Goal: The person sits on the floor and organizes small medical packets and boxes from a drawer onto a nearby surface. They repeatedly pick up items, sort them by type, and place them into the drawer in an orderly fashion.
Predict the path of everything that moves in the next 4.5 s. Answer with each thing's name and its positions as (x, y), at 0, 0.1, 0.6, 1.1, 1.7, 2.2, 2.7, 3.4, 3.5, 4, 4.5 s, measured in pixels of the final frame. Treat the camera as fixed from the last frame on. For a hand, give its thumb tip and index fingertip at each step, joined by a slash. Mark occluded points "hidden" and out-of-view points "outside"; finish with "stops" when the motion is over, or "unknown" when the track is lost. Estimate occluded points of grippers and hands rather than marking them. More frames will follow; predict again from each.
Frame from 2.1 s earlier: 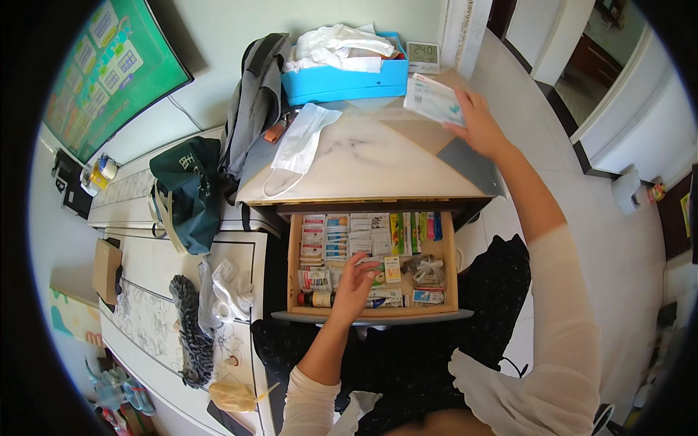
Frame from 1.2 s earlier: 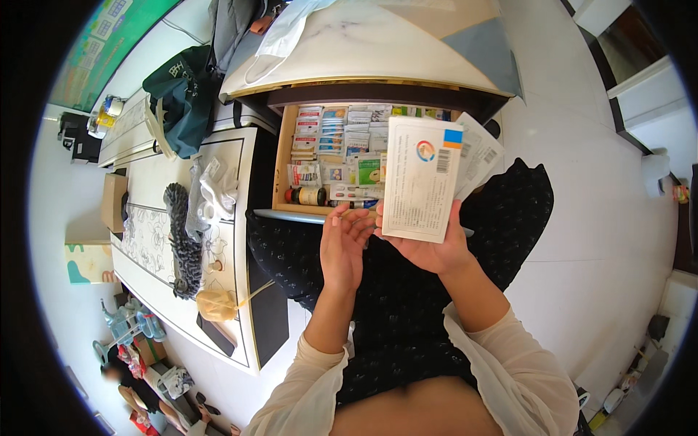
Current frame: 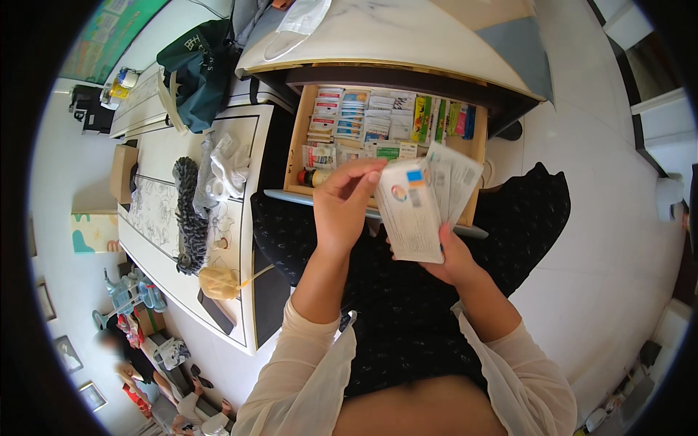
white medicine box with red figure: (410, 210) (406, 214) (396, 195) (395, 195) (402, 184) (414, 162) (402, 142) (399, 150) (398, 151) (405, 151) (406, 148)
white and teal test packet: (458, 180) (430, 210) (396, 245) (484, 191) (403, 250) (431, 193) (409, 168) (405, 176) (405, 177) (406, 188) (410, 188)
white and teal test packet: (440, 185) (430, 191) (389, 217) (393, 211) (397, 205) (385, 190) (412, 196) (399, 203) hidden hidden hidden
left hand: (373, 175)/(380, 165) (368, 187)/(377, 175) (369, 206)/(363, 184) (360, 201)/(356, 181) (376, 203)/(383, 202) (370, 183)/(386, 185) (371, 170)/(379, 165) (364, 175)/(378, 174) (361, 174)/(379, 174) (348, 176)/(375, 180) (345, 175)/(376, 180)
right hand: (439, 224)/(402, 210) (424, 241)/(412, 208) (424, 234)/(413, 206) (473, 199)/(472, 169) (433, 222)/(419, 204) (460, 193)/(449, 164) (485, 162)/(483, 137) (445, 173)/(437, 172) (441, 175)/(435, 173) (446, 185)/(438, 177) (451, 185)/(443, 176)

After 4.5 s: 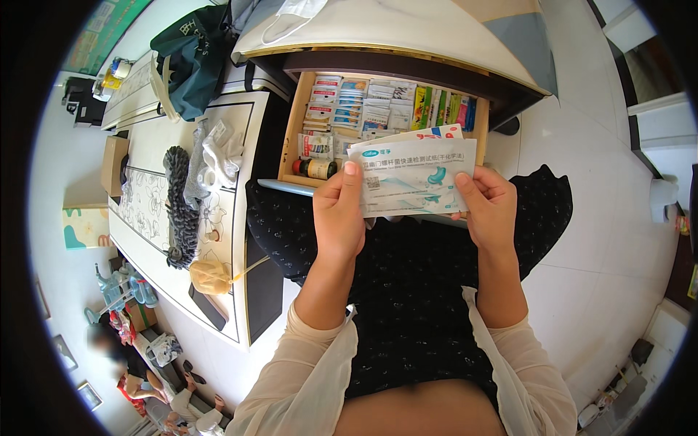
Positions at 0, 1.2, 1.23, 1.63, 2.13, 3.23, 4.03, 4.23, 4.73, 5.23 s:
white medicine box with red figure: (412, 135) (273, 165) (272, 165) (268, 166) (272, 166) (284, 156) (410, 121) (437, 103) (445, 106) (377, 113)
white and teal test packet: (416, 177) (512, 153) (512, 153) (500, 154) (450, 159) (510, 153) (564, 174) (560, 174) (558, 174) (533, 175)
left hand: (348, 161)/(379, 167) (236, 205)/(255, 182) (235, 206)/(254, 183) (234, 208)/(249, 185) (247, 199)/(252, 182) (269, 188)/(237, 177) (381, 122)/(365, 112) (409, 100)/(400, 96) (415, 97)/(410, 88) (341, 132)/(337, 123)
right hand: (458, 175)/(448, 166) (540, 172)/(534, 168) (540, 172)/(533, 169) (529, 172)/(524, 168) (480, 173)/(477, 168) (532, 177)/(529, 170) (575, 201)/(574, 195) (572, 199)/(571, 194) (570, 198)/(569, 191) (556, 187)/(553, 181)

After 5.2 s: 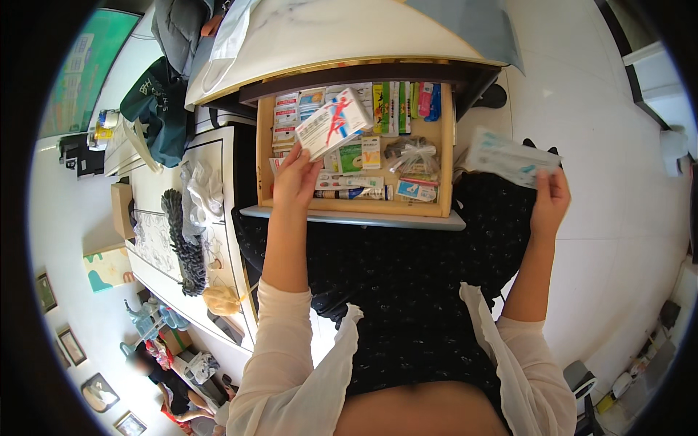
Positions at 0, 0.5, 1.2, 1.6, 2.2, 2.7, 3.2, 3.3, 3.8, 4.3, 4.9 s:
white medicine box with red figure: (334, 124) (303, 148) (399, 161) (409, 184) (409, 186) (409, 185) (409, 185) (411, 184) (416, 189) stops
white and teal test packet: (513, 158) (389, 175) (593, 236) (574, 232) (566, 227) (565, 220) (560, 227) (555, 227) (408, 162) (390, 163) (558, 173)
white and teal test packet: hidden hidden (622, 233) (603, 230) (593, 223) (591, 217) (590, 222) (588, 219) hidden hidden (571, 168)
knotted clear plastic bag of supplies: (412, 157) (418, 158) (538, 177) (523, 179) (514, 178) (509, 177) (504, 178) (497, 174) (405, 133) (405, 133) (424, 148)
left hand: (304, 150)/(302, 141) (282, 178)/(278, 164) (371, 169)/(376, 137) (378, 188)/(385, 164) (378, 182)/(385, 161) (376, 180)/(381, 161) (382, 187)/(393, 161) (385, 190)/(399, 162) (375, 187)/(375, 168) (375, 187)/(374, 174) (417, 155)/(425, 128)
right hand: (541, 168)/(538, 161) (408, 154)/(405, 148) (610, 197)/(599, 199) (597, 195)/(582, 198) (586, 190)/(573, 195) (582, 185)/(570, 190) (580, 185)/(567, 191) (575, 180)/(560, 185) (443, 147)/(434, 134) (423, 160)/(415, 155) (557, 179)/(552, 164)

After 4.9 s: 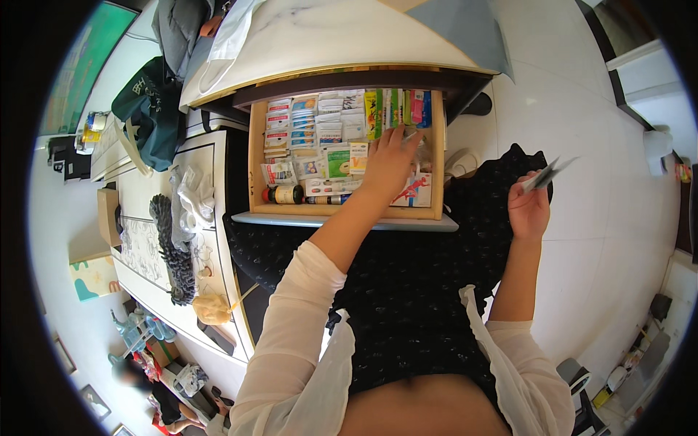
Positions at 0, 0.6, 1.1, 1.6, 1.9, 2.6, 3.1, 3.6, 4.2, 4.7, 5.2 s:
white and teal test packet: (545, 174) (466, 159) (397, 201) (392, 185) (402, 191) (391, 188) (418, 178) (397, 190) (371, 200) (381, 205) (469, 160)
white and teal test packet: (557, 170) hidden hidden hidden hidden hidden hidden hidden hidden hidden (371, 195)
knotted clear plastic bag of supplies: (418, 153) (417, 152) (393, 154) stops
left hand: (408, 161)/(417, 134) (410, 162)/(409, 129) (368, 197)/(367, 193) (368, 185)/(366, 166) (373, 181)/(378, 172) (356, 182)/(361, 172) (389, 183)/(359, 138) (345, 176)/(374, 164) (319, 191)/(347, 175) (351, 195)/(362, 186) (324, 189)/(342, 182)
right hand: (544, 180)/(540, 167) (500, 168)/(492, 158) (427, 196)/(424, 179) (480, 179)/(475, 169) (480, 184)/(474, 176) (455, 188)/(447, 168) (443, 183)/(425, 170) (436, 183)/(420, 170) (468, 158)/(436, 149) (422, 181)/(413, 174) (513, 155)/(496, 147)

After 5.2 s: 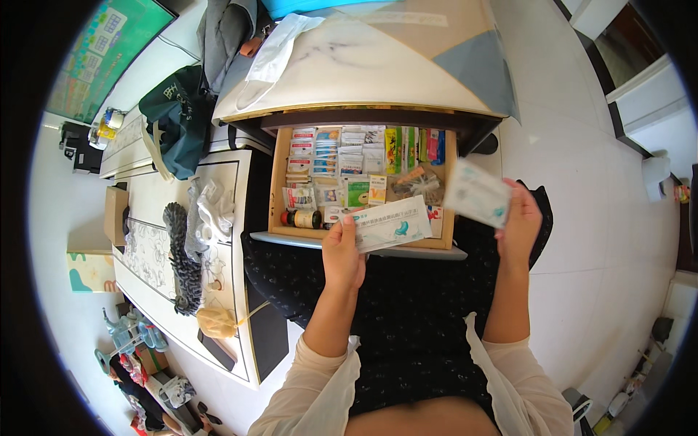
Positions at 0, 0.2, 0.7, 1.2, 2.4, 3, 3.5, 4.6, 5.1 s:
white and teal test packet: (478, 194) (407, 230) (408, 236) (416, 232) (502, 213) (432, 210) (421, 222) (419, 225) (427, 212)
white and teal test packet: (388, 223) (376, 235) (400, 217) hidden (449, 222) (411, 229) (413, 204) hidden hidden
left hand: (346, 216)/(363, 210) (361, 219)/(375, 212) (390, 227)/(374, 197) (390, 229)/(388, 212) (369, 218)/(372, 199) (378, 217)/(394, 211) (378, 218)/(382, 206) (369, 218)/(369, 208) (230, 215)/(213, 199)
right hand: (517, 189)/(502, 182) (443, 215)/(441, 199) (443, 221)/(438, 213) (450, 218)/(444, 209) (493, 199)/(463, 187) (466, 208)/(455, 206) (453, 214)/(448, 212) (441, 220)/(432, 212) (450, 211)/(442, 204)

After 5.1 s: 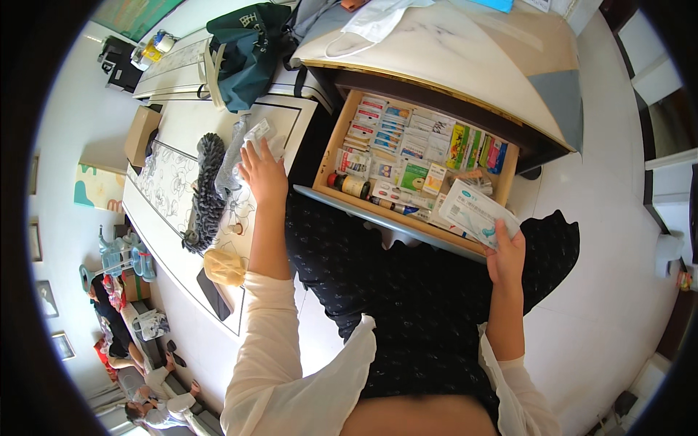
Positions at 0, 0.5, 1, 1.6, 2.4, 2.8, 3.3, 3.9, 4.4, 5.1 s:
white and teal test packet: (479, 214) (467, 212) (480, 225) (487, 217) (482, 188) (501, 185) (516, 189) (489, 190) (511, 192) (504, 199)
white and teal test packet: hidden hidden hidden hidden (467, 227) (482, 219) (476, 209) (456, 216) (462, 215) (470, 214)
crumpled white wipe: (262, 147) (299, 149) (471, 175) (481, 168) (454, 164) (472, 182) (425, 195) (454, 220) (428, 196) (431, 207)
left hand: (276, 160)/(262, 139) (289, 165)/(278, 153) (456, 202)/(469, 181) (460, 205)/(474, 183) (450, 203)/(458, 175) (468, 222)/(477, 198) (409, 186)/(420, 177) (449, 209)/(451, 195) (406, 184)/(412, 176) (411, 192)/(422, 185)
right hand: (501, 219)/(493, 211) (488, 216)/(481, 205) (485, 224)/(480, 208) (501, 221)/(489, 202) (499, 213)/(480, 193) (506, 210)/(485, 189) (521, 216)/(498, 196) (502, 217)/(486, 203) (516, 224)/(518, 203) (494, 235)/(491, 220)

